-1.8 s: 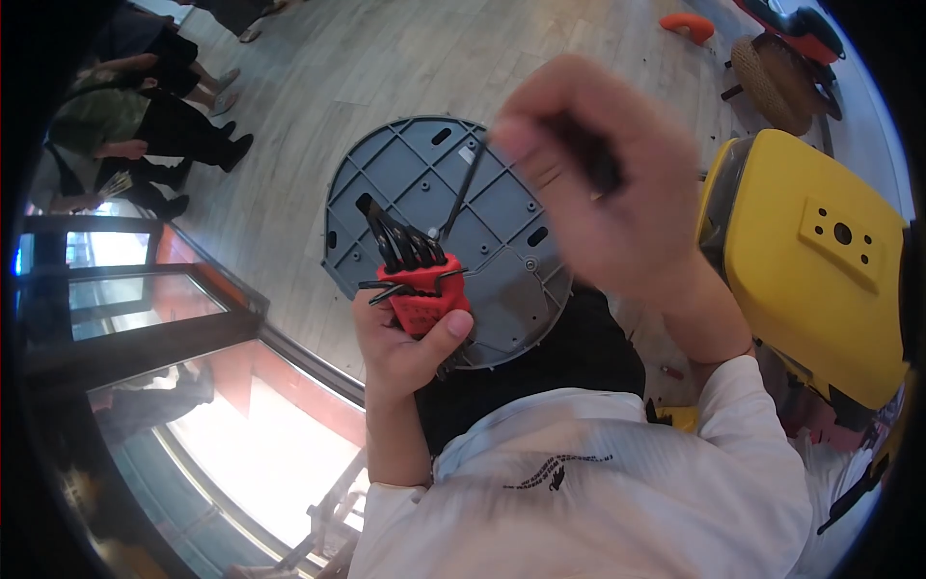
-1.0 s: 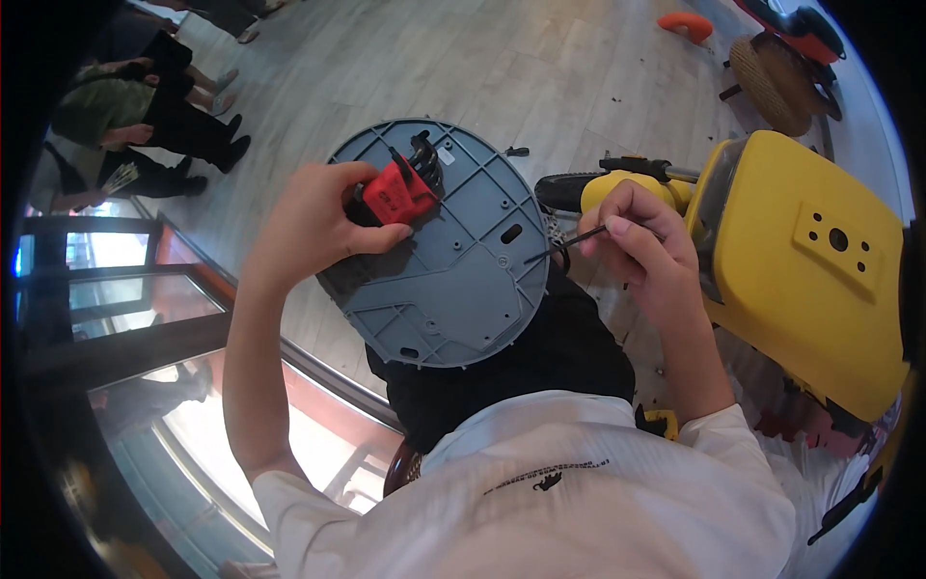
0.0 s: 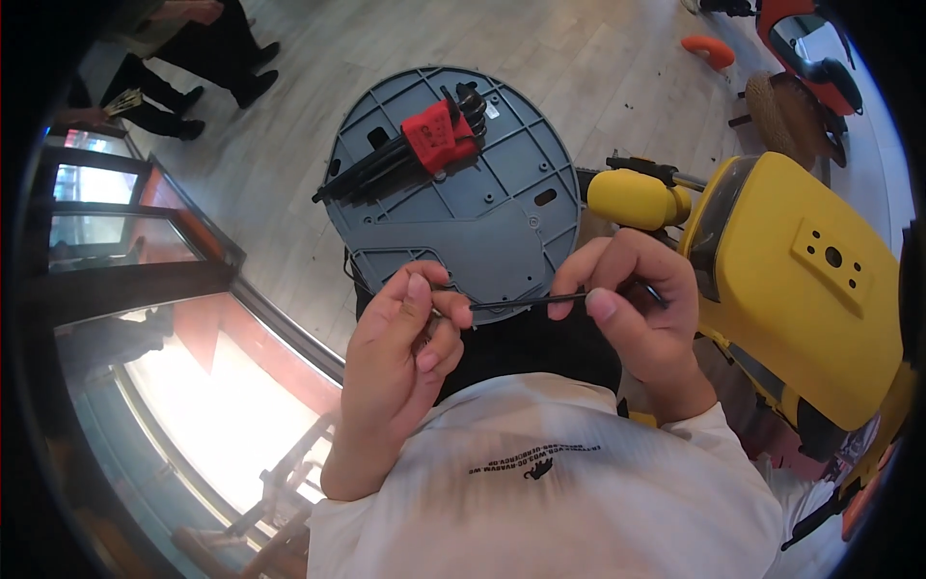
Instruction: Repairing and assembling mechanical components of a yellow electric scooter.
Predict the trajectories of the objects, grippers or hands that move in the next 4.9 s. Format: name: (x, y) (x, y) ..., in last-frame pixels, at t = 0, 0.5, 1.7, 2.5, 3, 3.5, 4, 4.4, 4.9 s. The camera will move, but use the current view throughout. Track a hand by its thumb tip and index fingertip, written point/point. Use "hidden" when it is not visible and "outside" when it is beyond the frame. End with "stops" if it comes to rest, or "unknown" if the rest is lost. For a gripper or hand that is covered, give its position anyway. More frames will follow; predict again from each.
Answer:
black hex key: (538, 301) (498, 318) (496, 330) (502, 295) (529, 248) (513, 239) (529, 237) (503, 238) (517, 244)
left hand: (414, 271)/(440, 281) (419, 282)/(453, 303) (432, 278)/(461, 308) (454, 324)/(462, 293) (472, 282)/(485, 277) (458, 263)/(469, 251) (476, 265)/(485, 249) (428, 293)/(423, 258) (424, 268)/(434, 237)
right hand: (587, 298)/(598, 306) (540, 312)/(552, 322) (541, 337)/(554, 335) (542, 293)/(551, 285) (565, 248)/(574, 256) (555, 235)/(561, 240) (567, 238)/(573, 239) (545, 241)/(553, 234) (550, 250)/(549, 238)

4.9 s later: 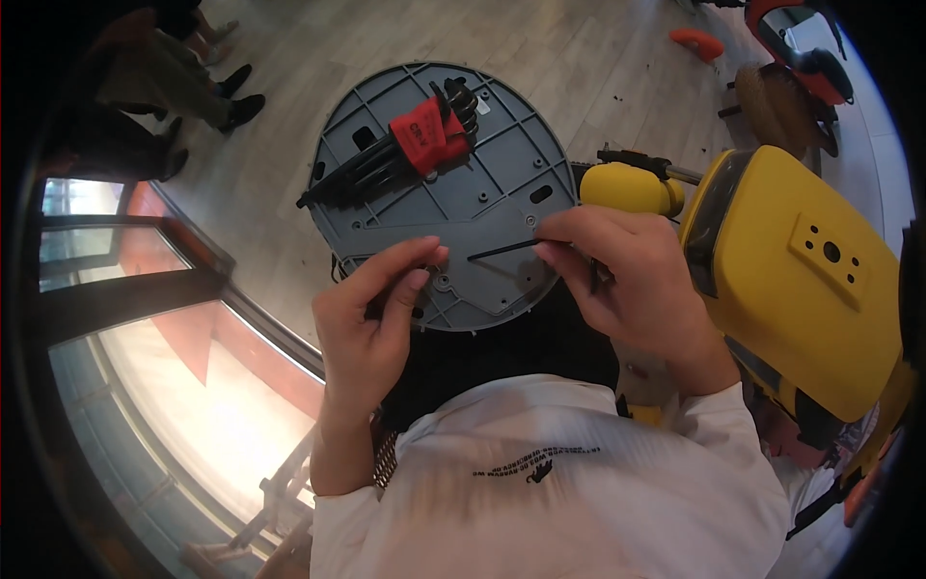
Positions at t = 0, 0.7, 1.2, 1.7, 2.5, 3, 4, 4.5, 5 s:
black hex key: (515, 248) (475, 280) (477, 284) (477, 283) (482, 281) (470, 282) (451, 280) (456, 282) (454, 290)
left hand: (418, 273)/(428, 241) (441, 286)/(434, 227) (444, 297)/(435, 246) (433, 290)/(435, 266) (443, 292)/(436, 280) (437, 292)/(436, 270) (449, 294)/(440, 273) stops
right hand: (549, 252)/(548, 241) (533, 288)/(508, 273) (535, 294)/(513, 283) (526, 292)/(514, 280) (524, 291)/(517, 277) (532, 295)/(511, 270) (516, 296)/(477, 274) (514, 319)/(478, 299) (497, 309)/(477, 297)

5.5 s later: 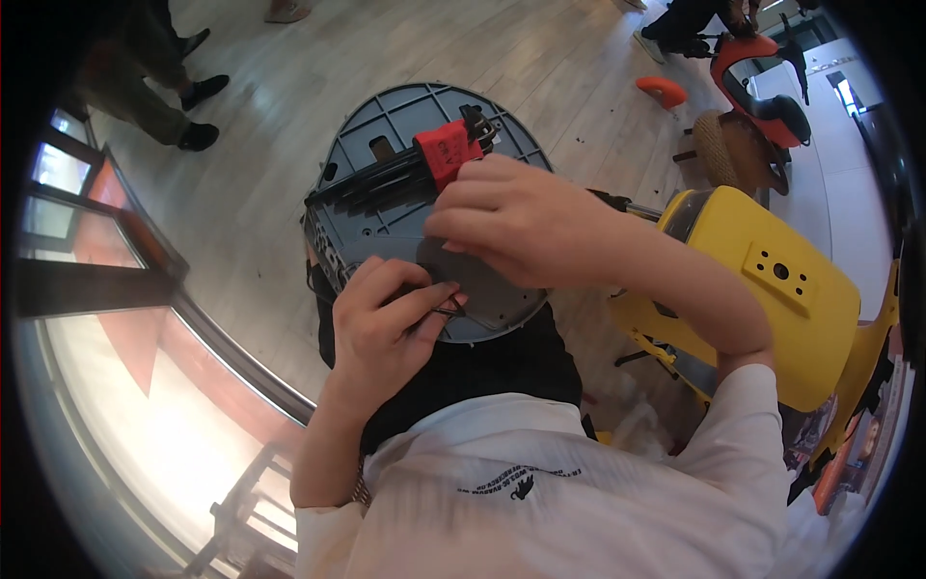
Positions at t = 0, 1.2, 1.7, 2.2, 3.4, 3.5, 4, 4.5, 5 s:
black hex key: (449, 310) hidden hidden hidden hidden hidden hidden (475, 297) (467, 290)
left hand: (446, 307)/(450, 286) (432, 306)/(438, 293) (420, 297)/(419, 285) (426, 297)/(421, 286) (453, 300)/(449, 287) (452, 298)/(448, 286) (459, 304)/(452, 285) (457, 306)/(455, 281) (457, 314)/(447, 284)
right hand: (465, 253)/(438, 229) (501, 331)/(496, 312) (461, 321)/(472, 313) (448, 321)/(464, 311) (501, 317)/(534, 308) (520, 331)/(537, 305) (468, 309)/(505, 297) (530, 300)/(524, 298) (507, 306)/(516, 319)

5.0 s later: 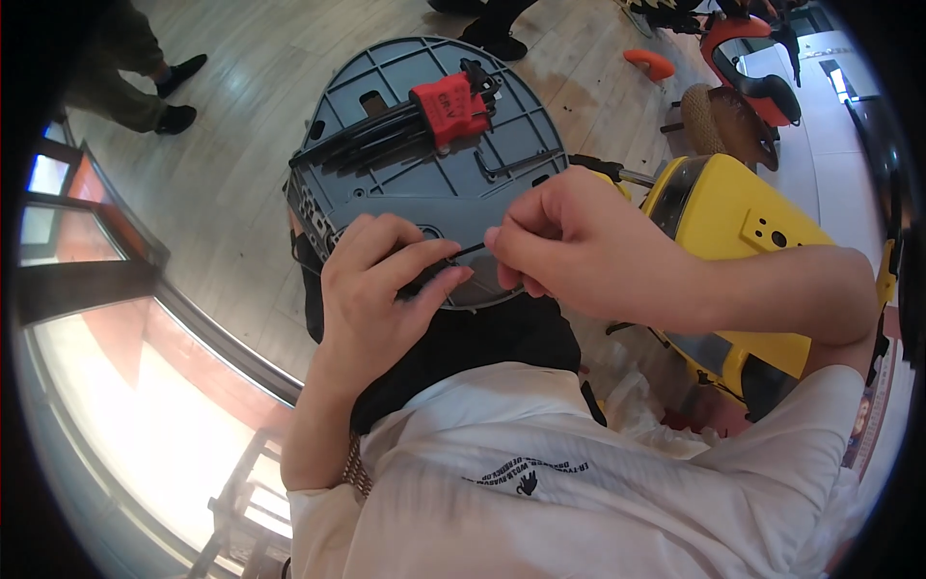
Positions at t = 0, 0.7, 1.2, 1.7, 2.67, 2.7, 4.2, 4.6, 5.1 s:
black hex key: (467, 250) (427, 225) (413, 255) (427, 286) (455, 307) (455, 305) (473, 278) (464, 227) (503, 160)
left hand: (456, 278)/(445, 245) (385, 250)/(384, 218) (383, 266)/(374, 254) (404, 313)/(401, 309) (513, 313)/(505, 333) (516, 311)/(509, 333) (450, 313)/(437, 327) (417, 212)/(397, 202) (447, 221)/(445, 201)
right hand: (513, 265)/(522, 279) (470, 234)/(454, 215) (462, 255)/(441, 239) (486, 267)/(453, 252) (516, 259)/(478, 244) (518, 256)/(478, 243) (511, 252)/(481, 236) (485, 247)/(482, 233) (522, 217)/(524, 202)

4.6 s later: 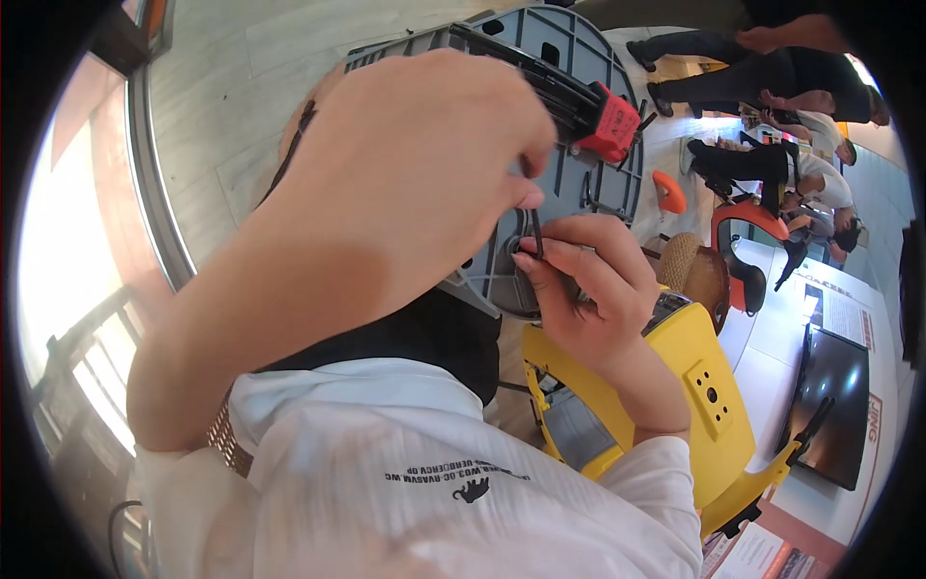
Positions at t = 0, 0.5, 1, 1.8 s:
black hex key: (535, 229) (591, 197) (612, 290) (528, 249)
left hand: (515, 182)/(505, 156) (530, 213)/(538, 193) (449, 265)/(497, 223) (475, 255)/(484, 233)
right hand: (520, 258)/(538, 245) (569, 254)/(583, 244) (638, 299)/(641, 288) (578, 309)/(594, 278)

